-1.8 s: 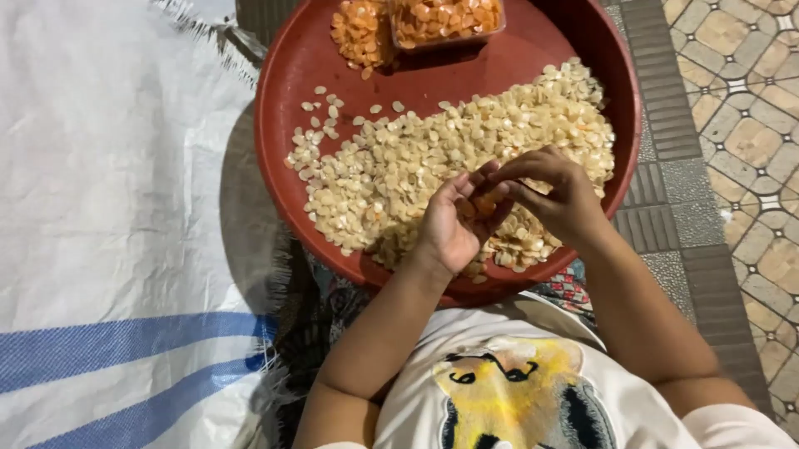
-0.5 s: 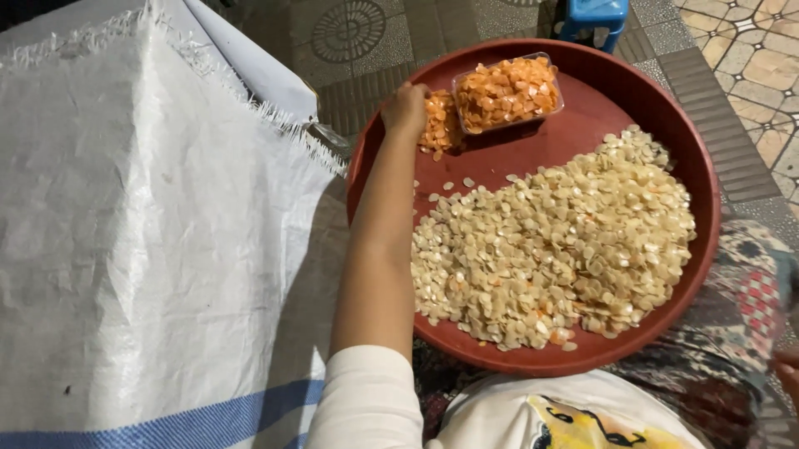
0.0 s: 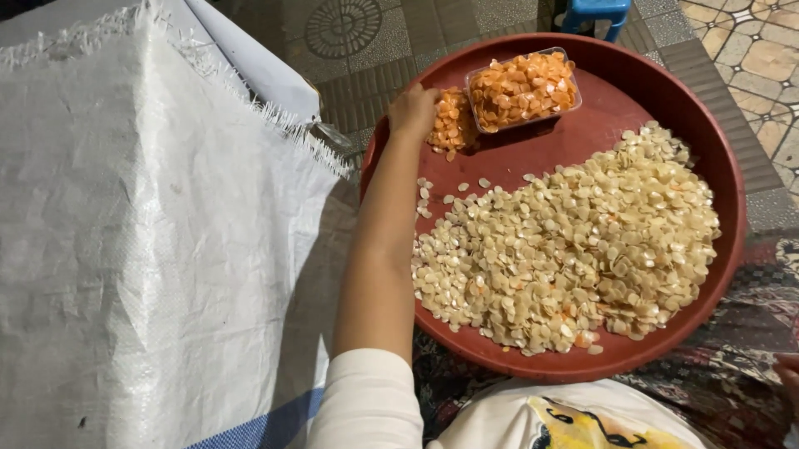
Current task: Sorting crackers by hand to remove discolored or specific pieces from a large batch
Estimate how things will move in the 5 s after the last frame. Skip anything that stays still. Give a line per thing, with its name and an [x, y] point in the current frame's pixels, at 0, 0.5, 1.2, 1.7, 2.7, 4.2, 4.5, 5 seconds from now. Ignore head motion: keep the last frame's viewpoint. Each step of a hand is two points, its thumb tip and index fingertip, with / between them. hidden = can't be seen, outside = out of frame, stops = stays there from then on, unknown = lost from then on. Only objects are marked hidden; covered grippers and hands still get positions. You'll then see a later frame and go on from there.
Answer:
left hand: [435, 109]/[438, 99] [430, 99]/[426, 99] [528, 274]/[530, 259] [538, 285]/[541, 274] [519, 265]/[522, 258] [527, 240]/[529, 257] [531, 247]/[543, 248] [526, 242]/[552, 236]

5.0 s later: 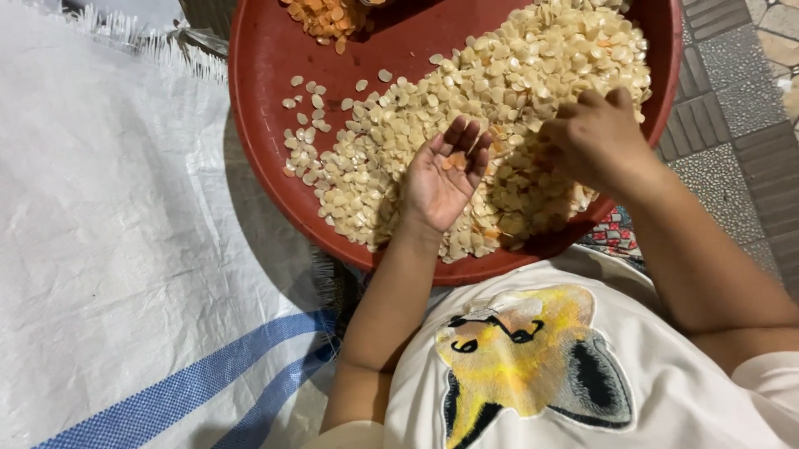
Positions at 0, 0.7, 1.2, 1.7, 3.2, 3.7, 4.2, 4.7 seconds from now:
handful of orange crackers: [454, 161] [470, 169] [455, 162] [462, 164] [458, 170] [408, 165] hidden hidden
left hand: [439, 135]/[463, 122] [453, 146]/[473, 140] [434, 136]/[457, 122] [443, 137]/[469, 125] [448, 140]/[471, 126] [394, 134]/[404, 114] [429, 141]/[427, 138] [438, 160]/[435, 147]
right hand: [543, 160]/[545, 135] [500, 151]/[497, 146] [539, 174]/[539, 143] [523, 143]/[520, 141] [508, 119]/[510, 110] [492, 167]/[492, 153] [495, 171]/[499, 158] [514, 143]/[511, 126]

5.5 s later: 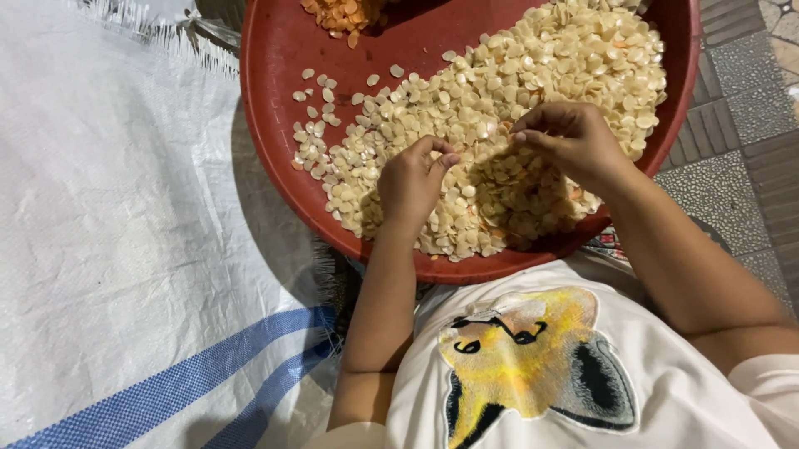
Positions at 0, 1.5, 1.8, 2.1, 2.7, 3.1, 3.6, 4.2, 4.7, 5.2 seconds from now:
handful of orange crackers: hidden [471, 176] [469, 169] [470, 169] [470, 165] [477, 163] [449, 155] [471, 163] [491, 175] [496, 179]
left hand: [453, 155]/[447, 154] [457, 139]/[478, 131] [451, 137]/[472, 128] [451, 137]/[474, 126] [448, 133]/[476, 120] [460, 131]/[489, 113] [438, 138]/[434, 109] [457, 137]/[469, 115] [485, 144]/[510, 129] [487, 147]/[516, 131]
right hand: [516, 144]/[514, 136] [523, 116]/[516, 111] [510, 132]/[509, 112] [519, 140]/[521, 137] [541, 150]/[546, 136] [583, 171]/[586, 131] [532, 187]/[498, 157] [576, 129]/[578, 119] [576, 121]/[571, 116] [541, 144]/[540, 140]

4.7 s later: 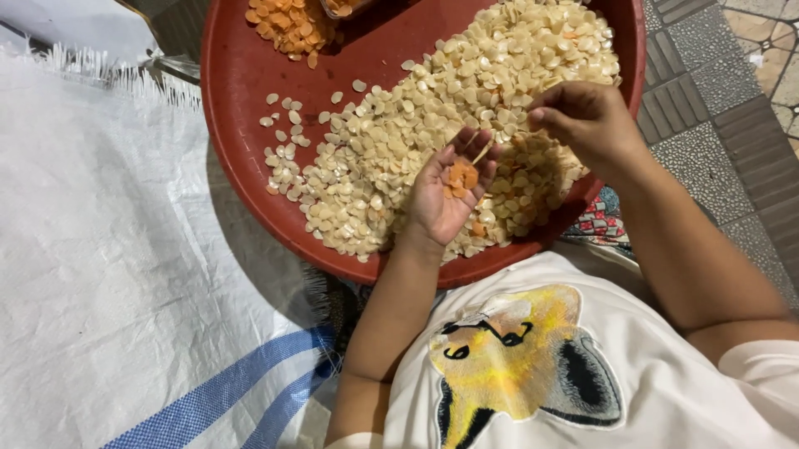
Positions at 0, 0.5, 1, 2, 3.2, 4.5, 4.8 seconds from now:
handful of orange crackers: [461, 177] [469, 180] [469, 176] [418, 163] [405, 166] [406, 172] [401, 178]
left hand: [451, 148]/[473, 130] [456, 150]/[481, 131] [461, 152]/[475, 125] [398, 136]/[403, 111] [381, 141]/[389, 120] [383, 147]/[389, 131] [385, 152]/[382, 137]
right hand: [536, 115]/[531, 111] [504, 142]/[503, 137] [527, 123]/[526, 123] [480, 197]/[475, 188] [458, 181]/[457, 165] [474, 179]/[466, 160] [533, 108]/[520, 98]

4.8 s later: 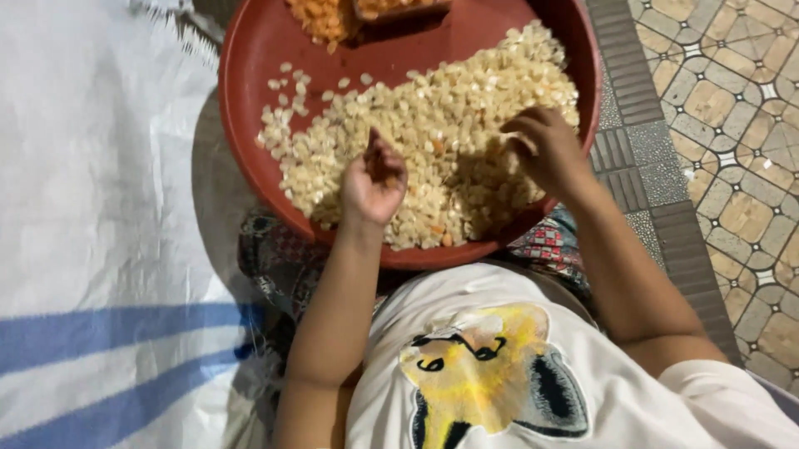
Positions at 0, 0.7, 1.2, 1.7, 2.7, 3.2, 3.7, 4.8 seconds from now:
handful of orange crackers: [380, 173] [386, 135] [397, 133] [375, 92] [368, 85] [372, 84] [368, 99] [357, 99]
left hand: [371, 146]/[373, 130] [366, 106]/[378, 87] [387, 103]/[403, 90] [361, 53]/[364, 33] [357, 56]/[363, 29] [361, 58]/[373, 34] [355, 72]/[366, 49] [340, 71]/[350, 50]
right hand: [510, 144]/[502, 132] [444, 159]/[430, 142] [439, 106]/[435, 101] [466, 164]/[489, 114] [520, 63]/[513, 55] [466, 72]/[470, 72] [440, 69]/[432, 61] [420, 77]/[417, 71]

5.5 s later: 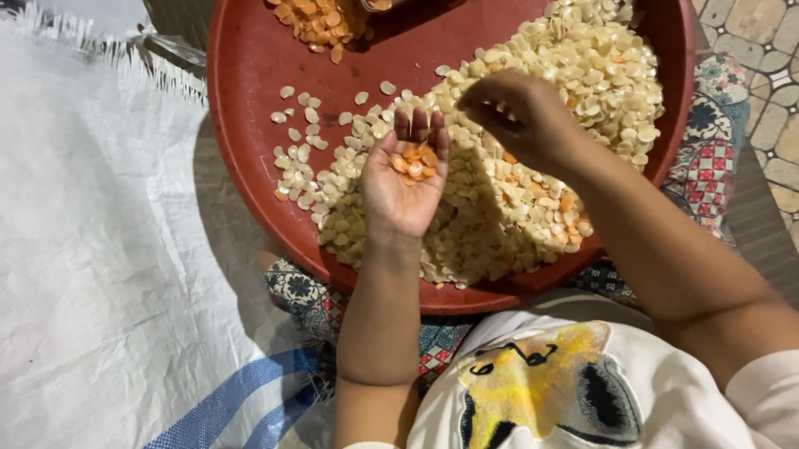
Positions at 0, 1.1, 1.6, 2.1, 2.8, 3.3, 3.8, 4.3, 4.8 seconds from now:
handful of orange crackers: [415, 162] [474, 186] [451, 189] [416, 196] [421, 201] [417, 201] [392, 202] [396, 201] [404, 202]
left hand: [391, 133]/[403, 111] [454, 156]/[469, 139] [428, 163]/[442, 146] [387, 170]/[394, 155] [402, 174]/[408, 152] [393, 174]/[401, 154] [363, 181]/[367, 163] [367, 180]/[374, 162] [378, 179]/[386, 162]
right hand: [473, 108]/[465, 108] [516, 155]/[509, 150] [510, 145]/[507, 140] [540, 222]/[522, 175] [501, 133]/[502, 121] [455, 156]/[447, 150] [454, 161]/[451, 155] [458, 162]/[452, 155] [438, 169]/[438, 162]

